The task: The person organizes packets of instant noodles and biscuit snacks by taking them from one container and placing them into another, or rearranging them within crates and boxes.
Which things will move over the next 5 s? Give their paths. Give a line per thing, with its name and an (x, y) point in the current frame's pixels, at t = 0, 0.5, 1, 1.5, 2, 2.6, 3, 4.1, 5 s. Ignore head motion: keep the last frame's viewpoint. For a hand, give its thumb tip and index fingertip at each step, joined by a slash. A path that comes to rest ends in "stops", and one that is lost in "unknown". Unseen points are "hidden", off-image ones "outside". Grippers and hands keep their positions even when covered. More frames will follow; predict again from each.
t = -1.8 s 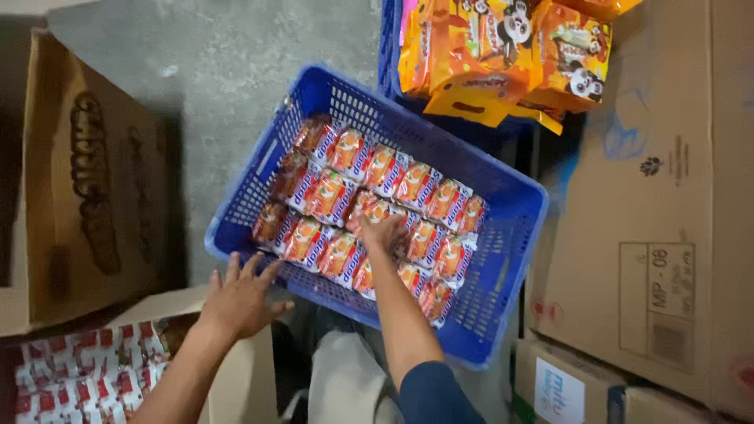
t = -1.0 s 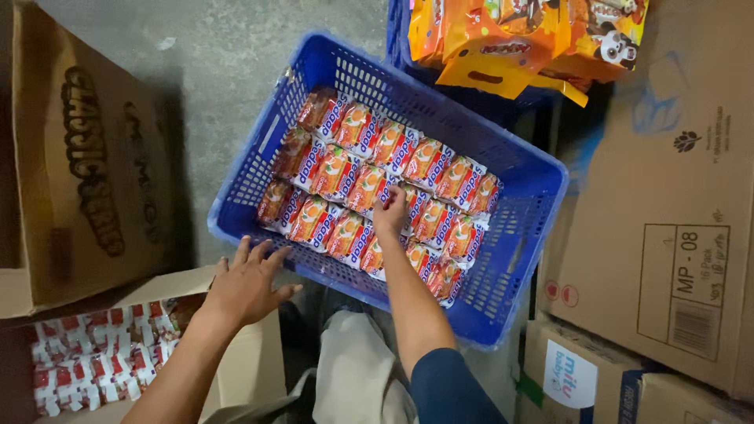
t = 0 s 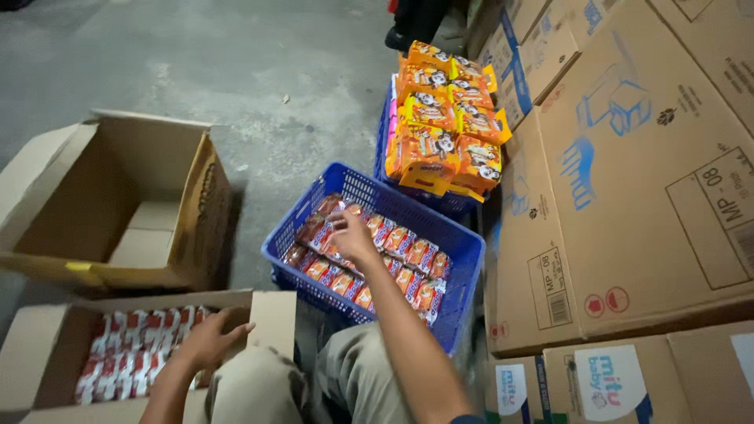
orange and white Sedaap noodle packet: hidden hidden (195, 332) (212, 326) (207, 323) (240, 262) (306, 238) (395, 273) (392, 266)
left hand: (252, 327)/(244, 310) (199, 376)/(189, 369) (190, 357)/(192, 357) (207, 336)/(199, 331) (213, 329)/(196, 333) (225, 266)/(219, 271) (302, 233)/(291, 243) (353, 339)/(350, 312) (352, 349)/(343, 318)
right hand: (339, 240)/(327, 225) (305, 306)/(283, 285) (297, 300)/(291, 283) (300, 294)/(294, 277) (300, 288)/(298, 273) (306, 286)/(306, 266) (297, 272)/(323, 239) (387, 272)/(416, 287) (386, 265)/(408, 268)

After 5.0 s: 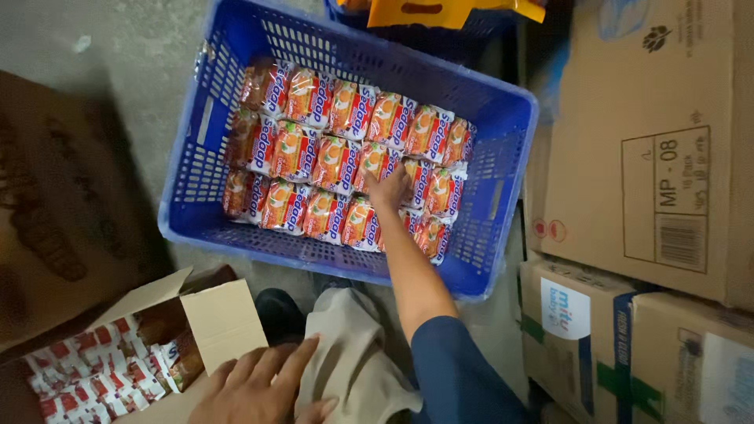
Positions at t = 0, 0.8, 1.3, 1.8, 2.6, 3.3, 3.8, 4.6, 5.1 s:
orange and white Sedaap noodle packet: hidden hidden (169, 366) (174, 354) (116, 372) (249, 299) (429, 200) (417, 176) (406, 141)
left hand: (335, 400)/(313, 335) outside/(118, 410) (160, 375)/(154, 367) (173, 372)/(168, 370) outside/(106, 418) (199, 329)/(208, 285) (286, 341)/(274, 289) (310, 345)/(298, 271) (297, 328)/(274, 255)
right hand: (368, 170)/(401, 163) (235, 310)/(172, 289) outside/(194, 403) (206, 412)/(198, 363) (200, 409)/(195, 349) (267, 373)/(275, 280) (412, 218)/(447, 195) (419, 175)/(435, 165) (414, 161)/(426, 135)

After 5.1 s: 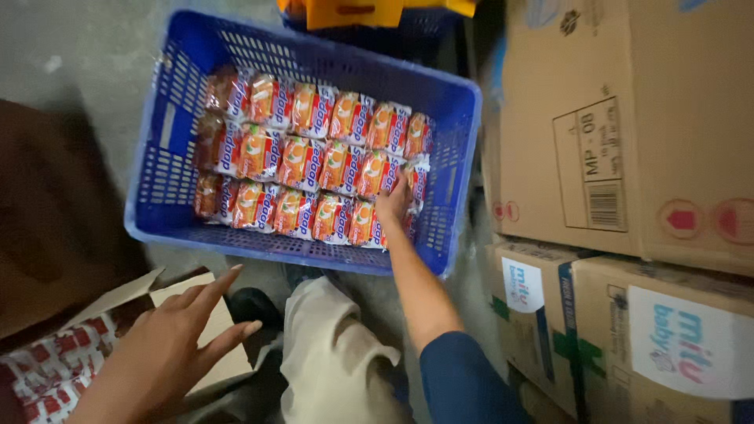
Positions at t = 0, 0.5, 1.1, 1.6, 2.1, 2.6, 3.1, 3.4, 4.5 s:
orange and white Sedaap noodle packet: (381, 174) (386, 214) stops
orange and white Sedaap noodle packet: hidden hidden hidden hidden (121, 392) (130, 385) (77, 422) outside (422, 223)
left hand: (252, 333)/(238, 268) (182, 411)/(165, 343) outside/(98, 408) (103, 414)/(100, 406) (135, 386)/(119, 387) (144, 382)/(137, 386) outside outside (198, 386)/(209, 342)
right hand: (387, 192)/(399, 169) (278, 248)/(252, 247) outside/(117, 398) outside/(54, 394) (99, 422)/(103, 369) (104, 413)/(110, 363) (102, 421)/(103, 364) outside/(59, 418) (403, 233)/(432, 223)

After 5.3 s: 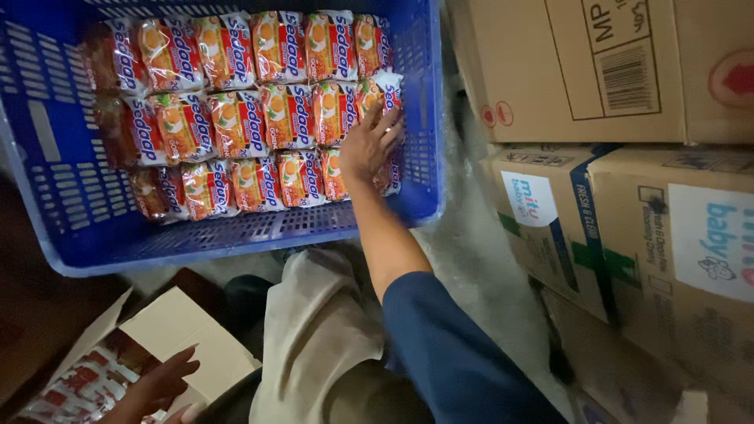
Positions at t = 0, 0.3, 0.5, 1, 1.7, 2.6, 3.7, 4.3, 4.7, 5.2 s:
orange and white Sedaap noodle packet: (378, 104) (316, 78) (89, 87) (356, 104) stops
orange and white Sedaap noodle packet: hidden hidden hidden hidden hidden (107, 371) outside outside (123, 246) (126, 192)
left hand: (182, 395)/(193, 349) outside/(185, 406) outside outside outside (126, 350)/(115, 354) outside outside outside outside
right hand: (358, 118)/(383, 99) (280, 116)/(304, 80) (53, 229)/outside (227, 210)/(203, 197) outside outside/(72, 402) outside outside/(41, 363) (120, 244)/(159, 194) (123, 204)/(169, 162)

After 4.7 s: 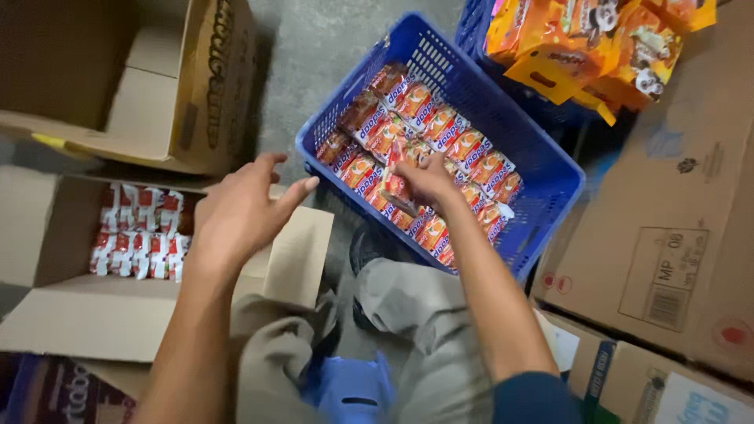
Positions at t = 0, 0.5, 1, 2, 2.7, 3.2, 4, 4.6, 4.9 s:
orange and white Sedaap noodle packet: (399, 177) (351, 147) (334, 148) (326, 139) stops
orange and white Sedaap noodle packet: (231, 219) (231, 219) (231, 219) (231, 219) (246, 228) (244, 221) (202, 207) (301, 175) (390, 166)
left hand: (315, 180)/(287, 160) (348, 223)/(323, 179) (343, 246)/(322, 186) (211, 215)/(210, 200) (229, 229)/(230, 226) (238, 234)/(223, 207) (231, 208)/(197, 200) (264, 178)/(280, 189) (234, 191)/(240, 195)
right hand: (388, 173)/(415, 169) (336, 149)/(376, 153) (334, 163)/(344, 143) (357, 161)/(338, 150) (396, 165)/(394, 149) (366, 163)/(365, 146) (329, 163)/(328, 147) (320, 177)/(334, 155) (396, 179)/(411, 166)

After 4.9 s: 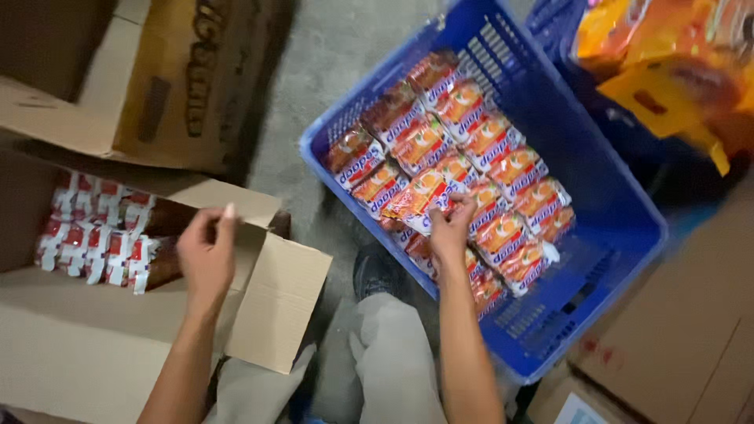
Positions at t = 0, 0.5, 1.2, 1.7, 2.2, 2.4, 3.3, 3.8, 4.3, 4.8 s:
orange and white Sedaap noodle packet: (426, 197) (384, 191) (384, 182) stops
orange and white Sedaap noodle packet: (147, 264) (147, 264) (147, 264) (147, 264) (152, 249) (156, 248) (159, 249) (324, 239) (449, 227) (417, 222)
left hand: (225, 211)/(234, 216) (229, 228)/(224, 231) (243, 232)/(241, 238) (210, 243)/(196, 230) (165, 259)/(124, 245) (169, 260)/(142, 250) (143, 241)/(143, 216) (317, 220)/(309, 189) (329, 209)/(328, 197) (335, 221)/(332, 205)
right hand: (429, 210)/(451, 198) (390, 201)/(415, 197) (384, 209)/(404, 187) (395, 193)/(405, 182) (395, 197)/(404, 192) (393, 197)/(400, 192) (389, 193)/(393, 181) (347, 247)/(363, 220) (462, 230)/(484, 225) (425, 232)/(442, 227)

